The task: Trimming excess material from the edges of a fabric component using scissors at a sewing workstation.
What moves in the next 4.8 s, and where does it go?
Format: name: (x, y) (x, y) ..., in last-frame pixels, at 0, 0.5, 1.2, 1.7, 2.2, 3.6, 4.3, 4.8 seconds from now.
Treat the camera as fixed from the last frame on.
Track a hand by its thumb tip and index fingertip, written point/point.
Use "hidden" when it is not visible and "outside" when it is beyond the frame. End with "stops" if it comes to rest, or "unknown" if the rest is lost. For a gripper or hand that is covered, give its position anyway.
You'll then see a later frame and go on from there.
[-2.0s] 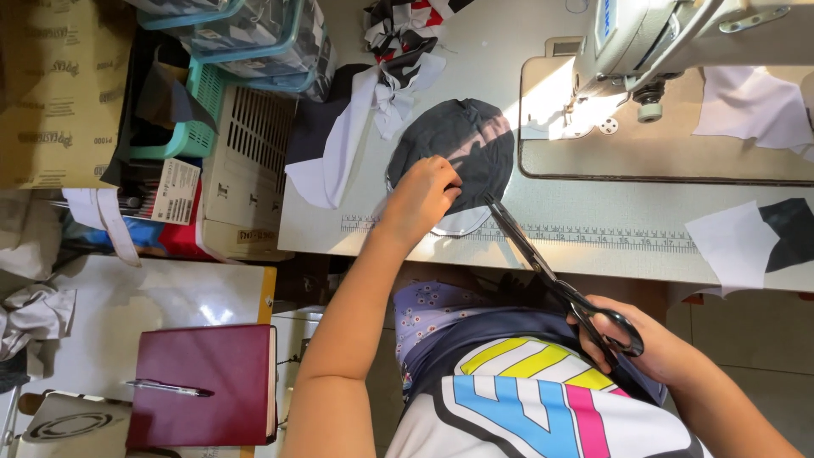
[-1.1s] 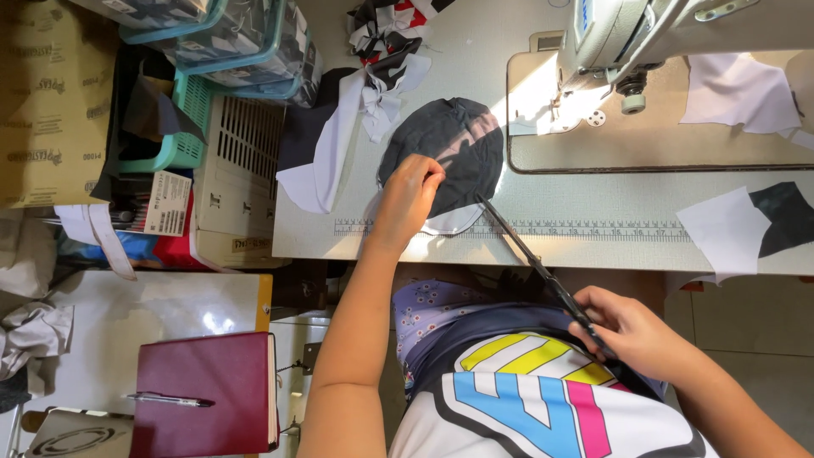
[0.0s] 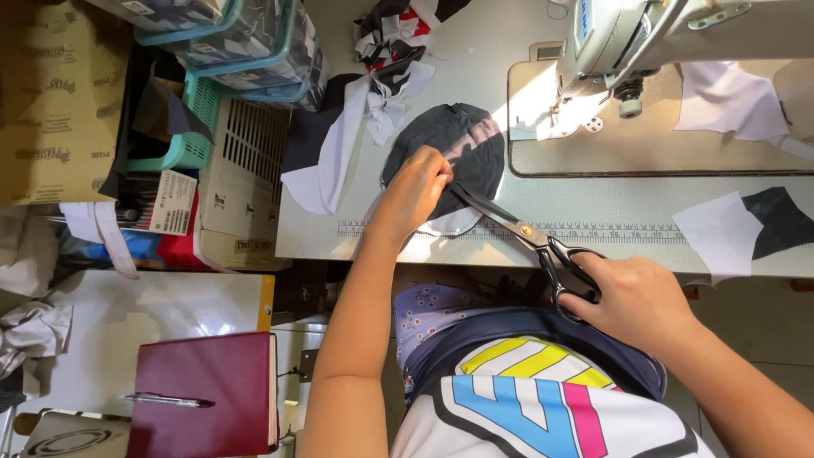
black-handled tailor's scissors: (537, 238) (537, 228) (618, 228) (771, 212) (661, 266) (562, 278) (611, 258) (583, 279)
round black and white fabric piece: (445, 165) (445, 169) (448, 177) (467, 228) (472, 212) (472, 205) (476, 195) (474, 202)
left hand: (441, 179)/(445, 183) (438, 176)/(442, 178) (482, 280)/(460, 212) (436, 246)/(441, 226) (441, 218)/(446, 213) (454, 248)/(431, 267) (514, 250)/(506, 210) (479, 293)/(502, 265)
right hand: (567, 300)/(585, 268) (565, 285)/(576, 253) (646, 297)/(651, 267) (777, 291)/(786, 265) (710, 337)/(702, 299) (640, 309)/(581, 326) (676, 312)/(629, 312) (640, 320)/(609, 325)

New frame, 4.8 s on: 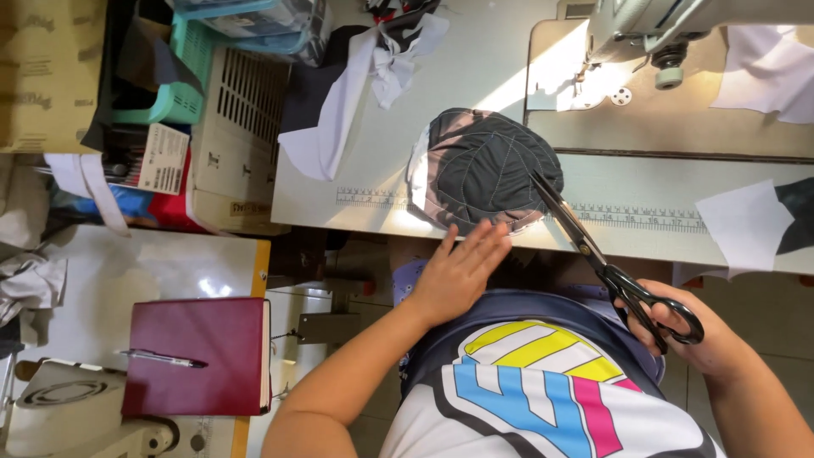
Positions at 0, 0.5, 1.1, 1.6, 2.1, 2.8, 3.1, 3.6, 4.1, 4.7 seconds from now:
black-handled tailor's scissors: (596, 261) (607, 267) (661, 260) (593, 267) (581, 272) (527, 234) (554, 229) (566, 233) (656, 223) (804, 160)
round black and white fabric piece: (486, 172) (484, 194) (481, 200) (483, 196) (482, 196) (483, 192) (475, 193) stops
left hand: (483, 269)/(510, 241) (472, 237)/(501, 230) (426, 104)/(405, 49) (460, 158)/(458, 156) (414, 131)/(417, 104) (466, 154)/(460, 158) (415, 162)/(414, 163) (405, 255)/(411, 256) (379, 191)/(384, 164) (333, 205)/(339, 220)
right hand: (655, 308)/(618, 311) (658, 316)/(624, 314) (715, 324)/(671, 307) (642, 316)/(620, 315) (632, 322)/(606, 324) (589, 255)/(549, 273) (621, 273)/(573, 265) (593, 269)/(590, 270) (678, 269)/(678, 255) (786, 226)/outside

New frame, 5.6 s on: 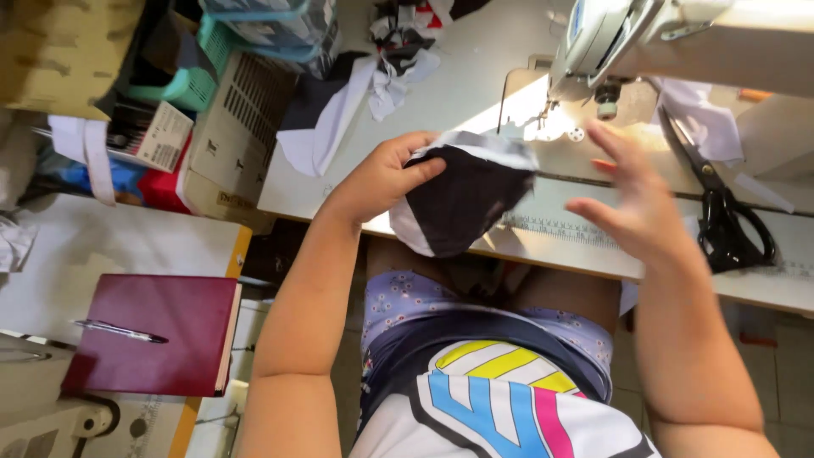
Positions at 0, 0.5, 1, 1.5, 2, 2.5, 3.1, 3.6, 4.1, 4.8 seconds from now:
round black and white fabric piece: (460, 192) (464, 218) (462, 220) (461, 220) (467, 217) (487, 225) (509, 163) (481, 172) (481, 164) (489, 186)
left hand: (445, 163)/(462, 149) (422, 140)/(417, 121) (478, 219)/(469, 175) (485, 206)/(448, 141) (435, 184)/(413, 153) (447, 177)/(436, 151) (522, 112)/(518, 82) (529, 166)/(528, 133) (530, 167)/(533, 132) (537, 172)/(539, 143)
right hand: (571, 203)/(590, 128) (502, 193)/(501, 183) (510, 194)/(516, 164) (496, 215)/(510, 182) (500, 224)/(525, 186) (524, 219)/(542, 184) (534, 203)/(548, 171) (546, 186)/(546, 168) (541, 162)/(540, 144) (548, 163)/(548, 146)

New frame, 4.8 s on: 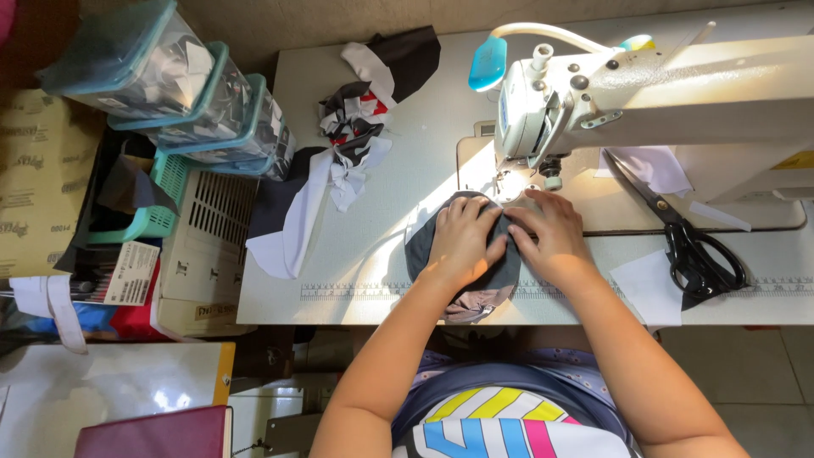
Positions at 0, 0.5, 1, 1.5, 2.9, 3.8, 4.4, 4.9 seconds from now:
left hand: (503, 241)/(499, 211) (452, 194)/(453, 193) (486, 196)/(484, 188) (476, 201)/(479, 192) (484, 204)/(487, 194) (499, 204)/(487, 210) (492, 209)/(489, 204) (494, 203)/(479, 180)
right hand: (512, 228)/(509, 210) (504, 239)/(499, 219) (508, 198)/(514, 192) (507, 194)/(514, 196) (507, 200)/(516, 200) (501, 220)/(507, 219) (516, 210)/(517, 211) (529, 203)/(531, 205)

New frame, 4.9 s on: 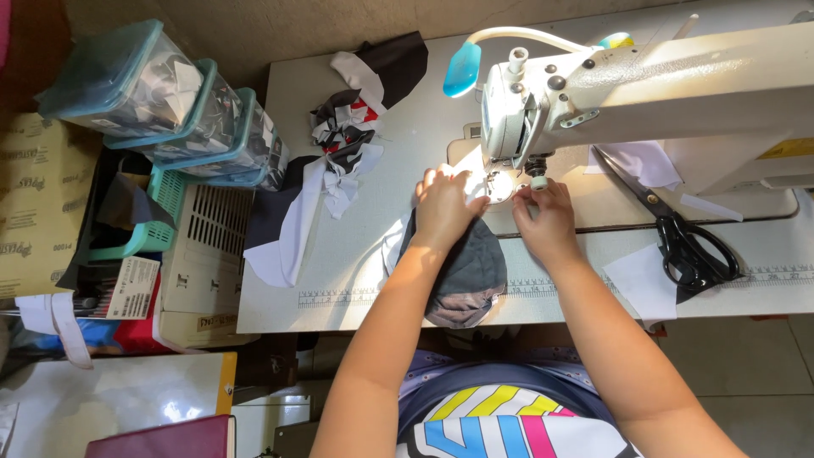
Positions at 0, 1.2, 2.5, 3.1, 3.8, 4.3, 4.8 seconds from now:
round black and white fabric piece: (449, 263) (449, 263) (449, 263) (447, 256) (452, 227) (449, 219) (447, 218)
left hand: (483, 201)/(468, 179) (488, 204)/(481, 207) (469, 193)/(473, 187) (485, 241)/(477, 203) (487, 219)/(479, 181) stops
right hand: (517, 200)/(520, 201) (510, 196)/(496, 190) (522, 197)/(509, 199) (495, 271)/(489, 248) (487, 258)/(492, 224) (482, 257)/(488, 223) (480, 258)/(486, 225)

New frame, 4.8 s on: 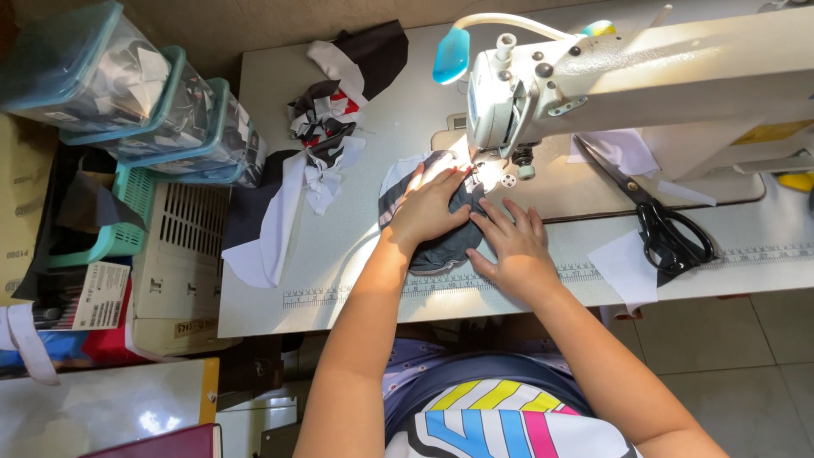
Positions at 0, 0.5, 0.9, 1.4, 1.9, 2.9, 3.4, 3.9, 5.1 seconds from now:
round black and white fabric piece: (434, 212) (432, 212) (433, 212) (432, 209) (433, 207) (433, 207) (431, 198) (431, 185) (429, 180)
left hand: (474, 209)/(465, 170) (473, 237)/(462, 185) (474, 250)/(466, 195) (459, 201)/(466, 169) (460, 196)/(457, 169) (460, 195)/(456, 169) (455, 182)/(447, 146) (461, 183)/(461, 162) (458, 202)/(466, 173)
right hand: (468, 253)/(473, 218) (485, 249)/(484, 222) (489, 263)/(473, 235) (452, 285)/(457, 244) (447, 292)/(459, 243) (448, 290)/(461, 242) (453, 278)/(469, 229) (439, 273)/(461, 225) (432, 274)/(449, 231)

